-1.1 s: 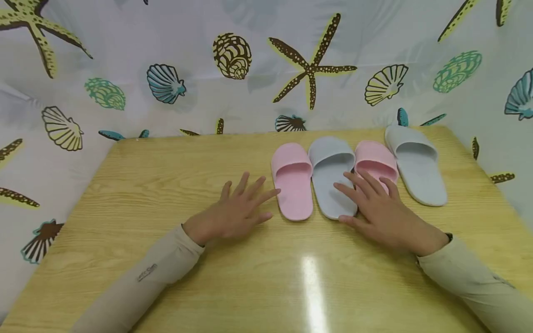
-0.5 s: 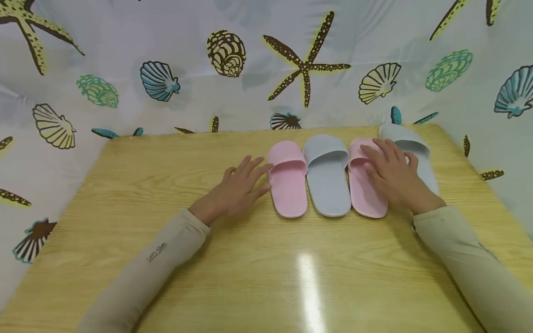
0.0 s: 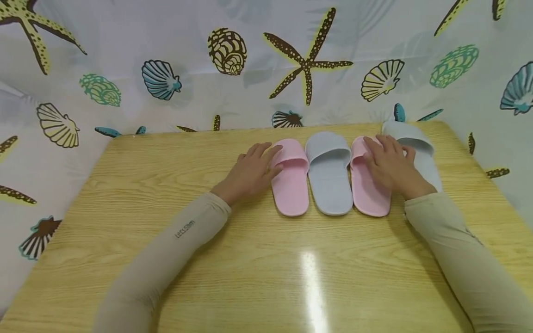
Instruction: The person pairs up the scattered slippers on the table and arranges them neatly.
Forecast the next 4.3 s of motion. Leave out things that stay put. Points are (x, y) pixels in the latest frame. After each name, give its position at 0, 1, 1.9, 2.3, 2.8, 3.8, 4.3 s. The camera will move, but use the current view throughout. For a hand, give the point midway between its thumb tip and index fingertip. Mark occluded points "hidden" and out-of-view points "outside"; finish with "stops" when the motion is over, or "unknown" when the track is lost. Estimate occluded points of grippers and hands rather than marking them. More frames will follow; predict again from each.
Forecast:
pink slipper: (290, 178) (289, 179) (286, 185) (285, 191) (280, 196) (263, 215) (258, 223)
pink slipper: (371, 177) (370, 176) (369, 182) (372, 187) (373, 195) (375, 221) (366, 227)
left hand: (283, 157) (291, 156) (288, 161) (285, 167) (280, 170) (263, 188) (259, 193)
right hand: (361, 147) (360, 148) (360, 156) (361, 158) (361, 168) (365, 189) (357, 193)

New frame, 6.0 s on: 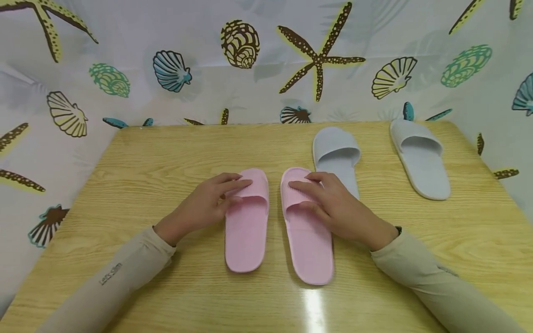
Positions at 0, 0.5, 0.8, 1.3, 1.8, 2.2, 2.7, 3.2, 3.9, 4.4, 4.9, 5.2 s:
pink slipper: (247, 219) (237, 218) (230, 216) (222, 214) (217, 212) (210, 207) (208, 195) (211, 181) (209, 179) (210, 173) (211, 165) (213, 162)
pink slipper: (306, 225) (287, 221) (277, 219) (268, 215) (265, 214) (257, 209) (252, 197) (252, 183) (250, 181) (250, 172) (250, 164) (251, 161)
left hand: (248, 190) (238, 190) (232, 187) (224, 186) (223, 184) (216, 179) (211, 169) (213, 157) (212, 155) (210, 152) (211, 144) (215, 142)
right hand: (298, 194) (276, 192) (266, 190) (258, 187) (253, 185) (244, 181) (240, 169) (240, 158) (237, 157) (235, 151) (237, 143) (239, 141)

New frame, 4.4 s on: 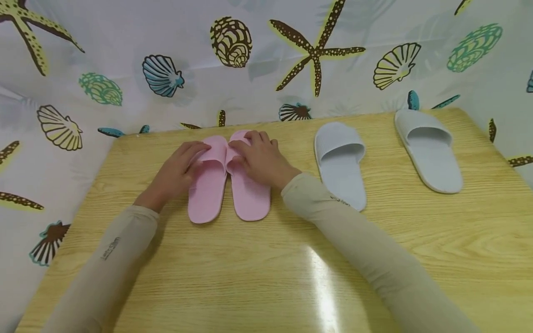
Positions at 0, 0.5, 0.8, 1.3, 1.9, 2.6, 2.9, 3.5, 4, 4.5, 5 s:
pink slipper: (208, 179) (209, 169) (211, 166) (211, 164) stops
pink slipper: (249, 176) (249, 166) (250, 163) (249, 160) stops
left hand: (207, 156) (209, 148) (212, 145) (212, 143) (215, 142) (215, 158) (230, 178) (264, 196) (292, 189) (327, 165) (340, 152)
right hand: (233, 154) (234, 146) (237, 142) (237, 140) (237, 139) (251, 145) (255, 166) (281, 198) (336, 182) (395, 137) (419, 119)

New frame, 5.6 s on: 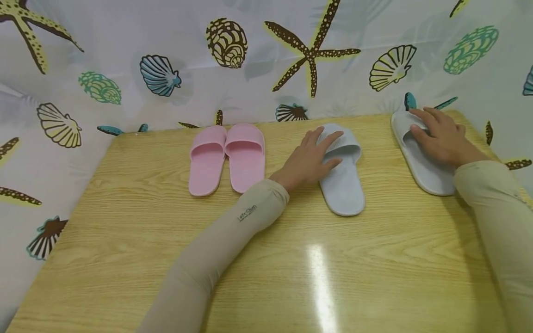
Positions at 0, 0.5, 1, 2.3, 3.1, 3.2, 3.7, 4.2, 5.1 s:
light grey-blue slipper: (340, 168) (340, 169) (341, 170) (338, 179) (343, 200) (341, 204) (331, 220) (320, 230) (311, 233)
light grey-blue slipper: (426, 153) (423, 156) (418, 163) (414, 173) (410, 192) (408, 196) (403, 213) (390, 232) (370, 238)
left hand: (340, 147) (337, 147) (334, 147) (333, 156) (336, 173) (335, 177) (325, 190) (315, 200) (304, 202)
right hand: (406, 118) (410, 126) (409, 132) (406, 139) (403, 157) (401, 160) (393, 173) (380, 191) (359, 196)

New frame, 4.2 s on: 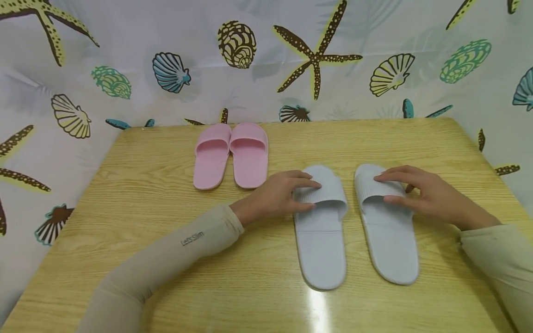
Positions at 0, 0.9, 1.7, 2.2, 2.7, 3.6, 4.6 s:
light grey-blue slipper: (320, 226) (311, 229) (300, 230) (298, 229) (296, 229) (281, 213) (286, 188)
light grey-blue slipper: (387, 223) (369, 228) (354, 228) (352, 229) (350, 228) (334, 213) (335, 188)
left hand: (316, 196) (306, 198) (298, 198) (297, 198) (295, 198) (281, 184) (285, 163)
right hand: (378, 190) (358, 194) (343, 195) (341, 196) (339, 196) (326, 184) (327, 162)

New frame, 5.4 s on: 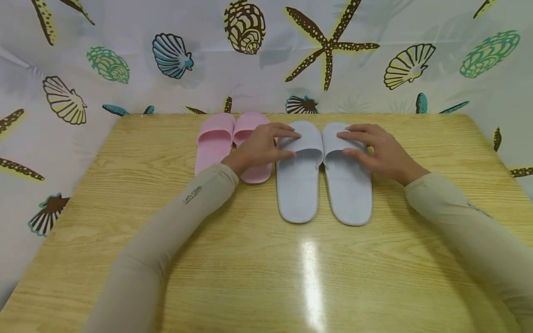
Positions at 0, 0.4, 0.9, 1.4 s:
light grey-blue slipper: (299, 171) (299, 164) (299, 157) (298, 151)
light grey-blue slipper: (347, 173) (346, 167) (345, 160) (344, 154)
left hand: (298, 147) (298, 142) (299, 136) (300, 130)
right hand: (339, 145) (339, 140) (337, 133) (335, 129)

